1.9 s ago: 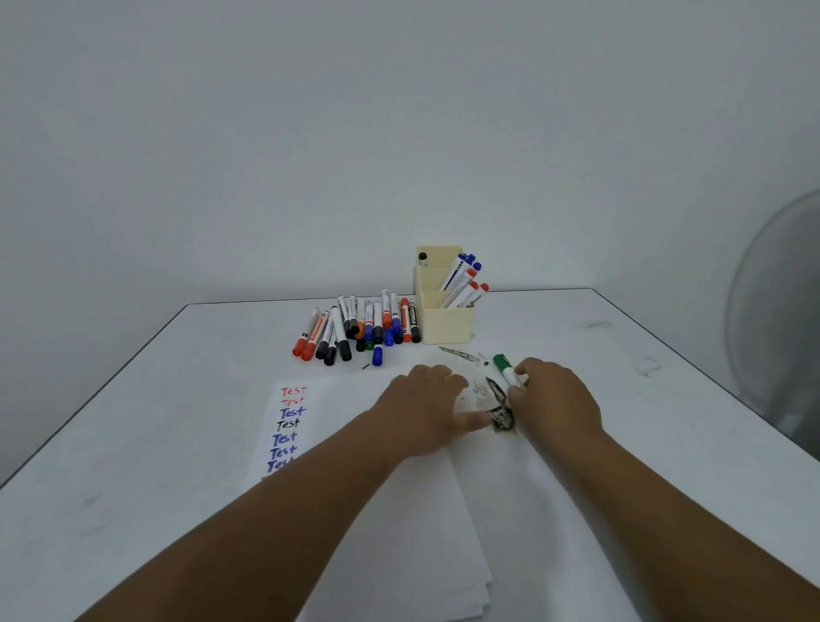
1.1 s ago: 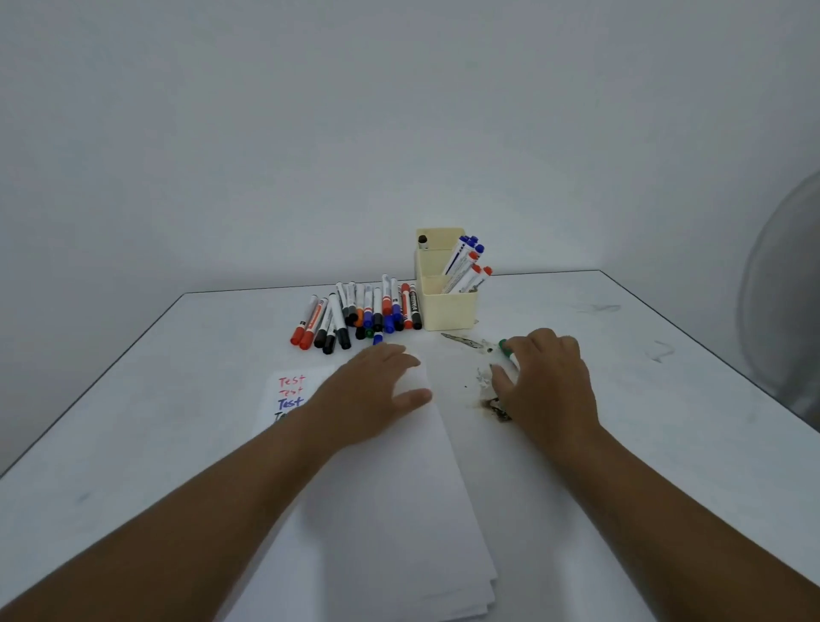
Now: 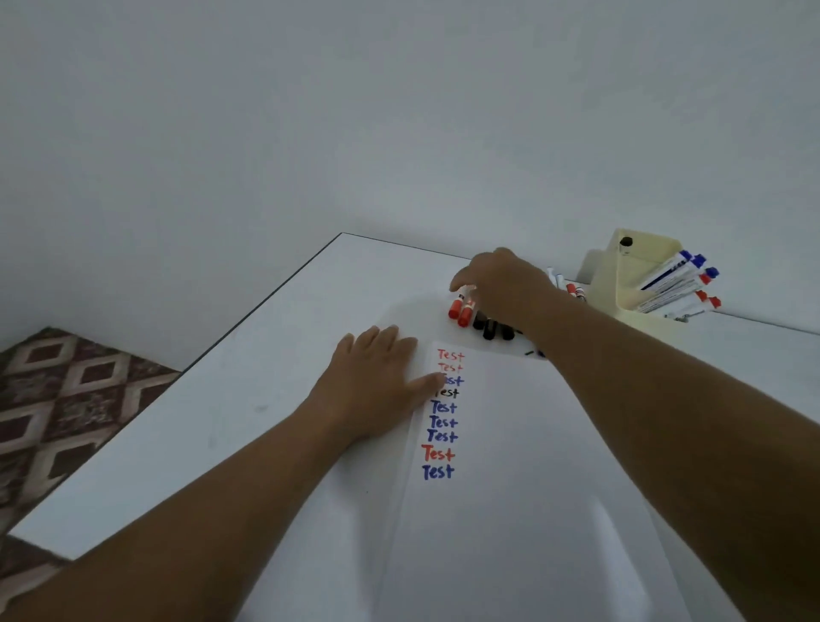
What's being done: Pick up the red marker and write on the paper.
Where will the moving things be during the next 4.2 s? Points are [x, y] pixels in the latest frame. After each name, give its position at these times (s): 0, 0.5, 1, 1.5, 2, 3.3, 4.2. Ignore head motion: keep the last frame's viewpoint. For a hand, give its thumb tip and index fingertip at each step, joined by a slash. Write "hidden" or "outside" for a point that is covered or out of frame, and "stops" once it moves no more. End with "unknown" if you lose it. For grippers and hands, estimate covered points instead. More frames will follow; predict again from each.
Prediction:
red marker: [459, 304] [450, 304] [434, 300] [440, 352] [478, 325] [515, 356] [521, 411]
red marker cap: [455, 310] [447, 310] [460, 287] [442, 312] [424, 336] hidden [400, 367]
left hand: [440, 372]/[413, 338] [440, 371]/[413, 333] [420, 348]/[398, 303] [425, 350]/[419, 330] [439, 357]/[427, 323] [390, 349]/[403, 321] [412, 429]/[425, 392]
right hand: [482, 288]/[453, 286] [463, 296]/[443, 297] [452, 301]/[448, 288] [451, 356]/[460, 350] [460, 333]/[457, 323] [511, 342]/[498, 349] [461, 435]/[465, 430]

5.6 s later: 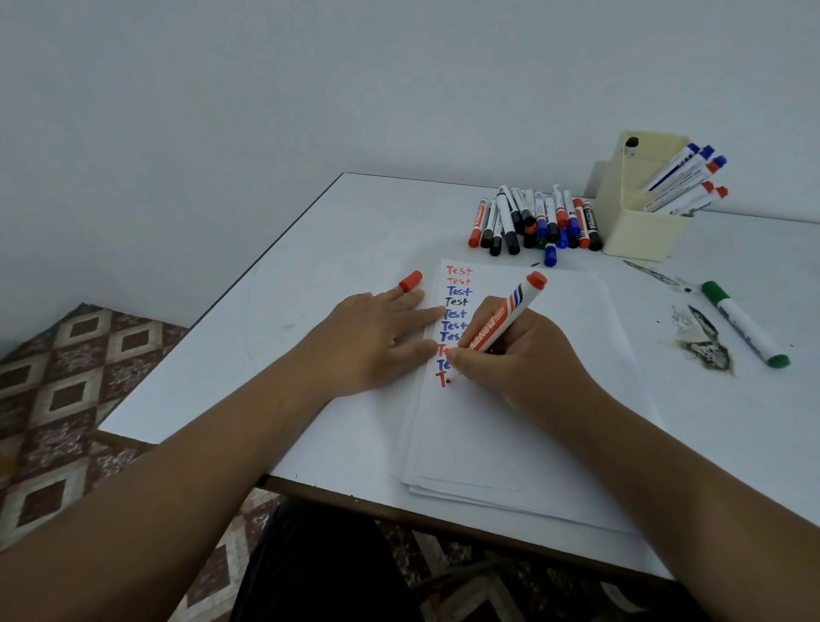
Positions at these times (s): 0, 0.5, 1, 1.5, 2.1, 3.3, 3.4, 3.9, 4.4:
red marker: [502, 318] [507, 314] [510, 310] [523, 300] [556, 292] [500, 299] [500, 298] [551, 280] [624, 201]
red marker cap: [410, 281] [410, 281] [410, 281] [410, 281] [420, 276] [446, 287] [446, 286] [507, 248] [575, 196]
left hand: [435, 337]/[443, 303] [441, 348]/[445, 303] [444, 348]/[444, 304] [440, 341]/[434, 304] [419, 277]/[422, 275] [439, 292]/[441, 282] [441, 289]/[443, 282] [490, 295]/[472, 253] [486, 296]/[469, 255]
right hand: [445, 348]/[461, 345] [453, 343]/[467, 341] [464, 340]/[476, 340] [473, 329]/[483, 332] [526, 281]/[530, 274] [511, 280]/[480, 280] [509, 280]/[479, 279] [552, 275]/[540, 261] [615, 205]/[628, 187]

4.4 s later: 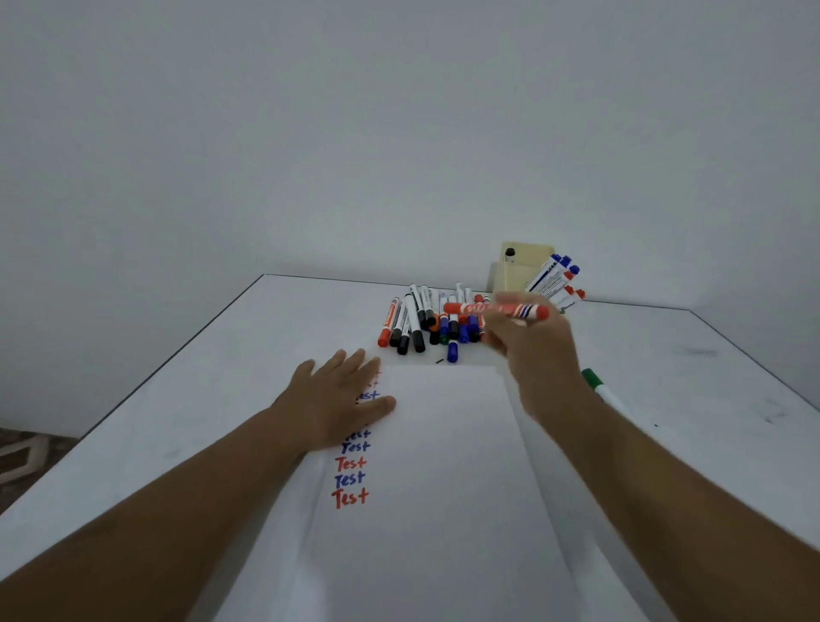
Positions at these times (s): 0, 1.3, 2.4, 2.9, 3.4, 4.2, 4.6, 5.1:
red marker: [497, 309] hidden [550, 297] stops
red marker: [389, 322] [389, 322] [373, 325] [430, 341] [442, 355] [447, 357] [445, 356] [406, 432]
left hand: [389, 400]/[376, 356] [390, 398]/[377, 354] [356, 340]/[353, 333] [392, 350]/[404, 349] [418, 367]/[412, 364] [316, 390]/[329, 356] [329, 448]/[344, 412] [329, 452]/[342, 418]
right hand: [487, 315]/[496, 299] [486, 311]/[490, 255] [421, 373]/[423, 347] [427, 342]/[437, 336] [445, 345]/[433, 364] [444, 345]/[440, 352] [428, 354]/[425, 358] [352, 469]/[367, 461]

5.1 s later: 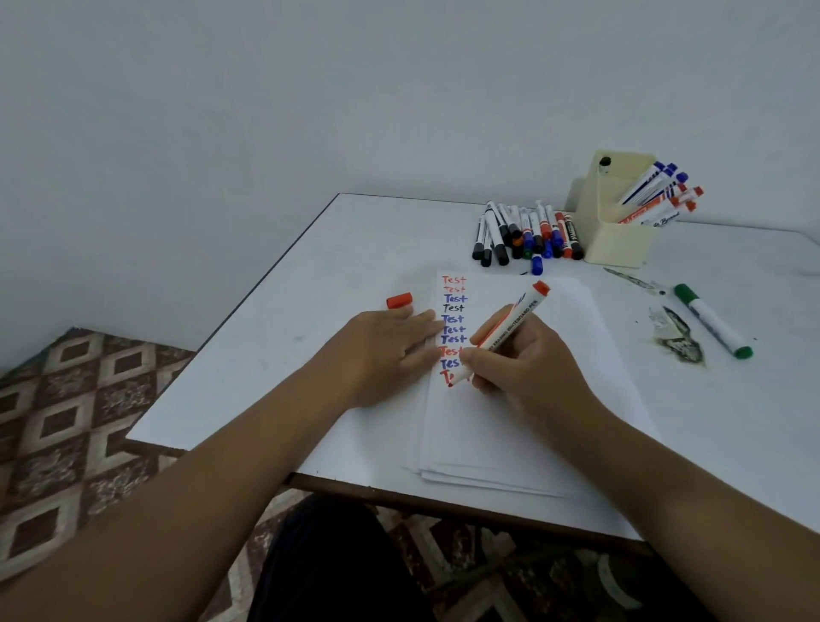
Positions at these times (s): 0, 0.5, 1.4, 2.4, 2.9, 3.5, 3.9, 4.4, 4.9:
red marker: [507, 326] [500, 333] [512, 326] [519, 322] [528, 317] [543, 316] [526, 316] [490, 322] [483, 327]
red marker cap: [400, 300] [400, 300] [400, 300] [400, 300] [400, 300] [399, 299] [411, 302] [430, 314] [429, 320]
left hand: [436, 341]/[441, 315] [442, 348]/[439, 311] [443, 349]/[441, 312] [443, 350]/[442, 314] [443, 350]/[439, 316] [407, 304]/[389, 287] [406, 307]/[414, 297] [420, 318]/[433, 306] [419, 319]/[427, 323]
right hand: [464, 351]/[477, 345] [454, 353]/[467, 352] [468, 349]/[480, 347] [476, 349]/[487, 345] [483, 343]/[492, 338] [505, 322]/[506, 316] [513, 318]/[518, 305] [504, 324]/[495, 316] [493, 321]/[483, 314]

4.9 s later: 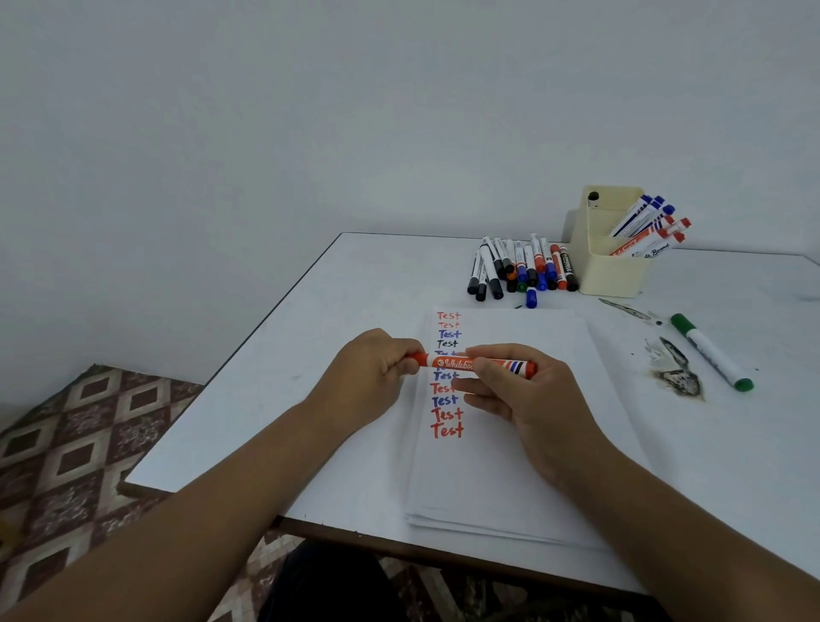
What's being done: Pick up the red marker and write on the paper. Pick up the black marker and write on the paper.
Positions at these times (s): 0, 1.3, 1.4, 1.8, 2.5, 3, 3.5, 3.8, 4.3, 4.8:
red marker: [471, 364] [536, 319] [566, 286] [657, 199] [645, 221] [638, 234] stops
red marker cap: [419, 359] [486, 314] [515, 291] [625, 227] hidden hidden hidden hidden hidden hidden
black marker: [475, 273] [475, 273] [475, 273] [475, 273] [475, 273] [475, 273] [469, 271] [455, 275] [519, 294] [534, 295]
black marker cap: [473, 287] [473, 287] [473, 287] [473, 287] [473, 287] [473, 287] [453, 287] hidden hidden hidden
left hand: [410, 357]/[419, 360] [464, 342]/[452, 309] [461, 340]/[453, 306] [461, 343]/[453, 308] [459, 342]/[453, 307] [461, 326]/[446, 302] [485, 278]/[454, 288] [433, 280]/[437, 265] [487, 299]/[497, 301] [514, 298]/[503, 302]
right hand: [479, 360]/[470, 352] [559, 309]/[572, 307] [588, 272]/[611, 267] [678, 182]/[682, 151] [580, 235]/[597, 183] [510, 303]/[514, 285] [514, 301]/[519, 283] [515, 301]/[519, 284] [532, 276]/[530, 282] [546, 278]/[534, 291]

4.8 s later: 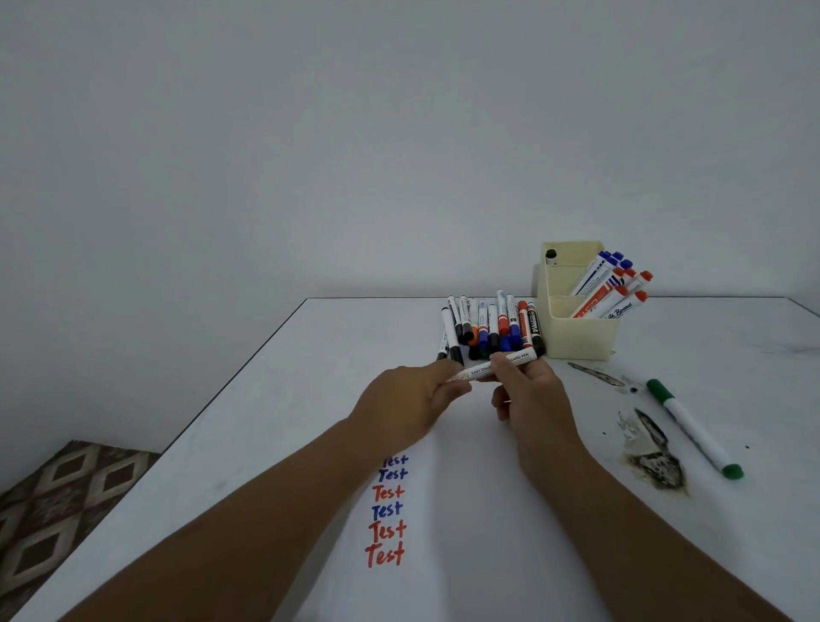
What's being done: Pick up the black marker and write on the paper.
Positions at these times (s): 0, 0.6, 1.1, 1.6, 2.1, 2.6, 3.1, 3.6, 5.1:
black marker: [492, 367] [510, 362] [508, 366] [505, 367] [453, 449] [427, 499] [425, 500] [432, 497] [461, 436]
left hand: [464, 377]/[456, 380] [386, 372]/[419, 335] [395, 376]/[397, 351] [395, 426]/[390, 387] stops
right hand: [498, 352]/[488, 366] [526, 345]/[520, 353] [519, 350]/[515, 354] [512, 353]/[512, 352] [402, 483]/[413, 463] [372, 541]/[393, 528] [370, 541]/[392, 529] [378, 537]/[398, 529] [410, 474]/[424, 460]

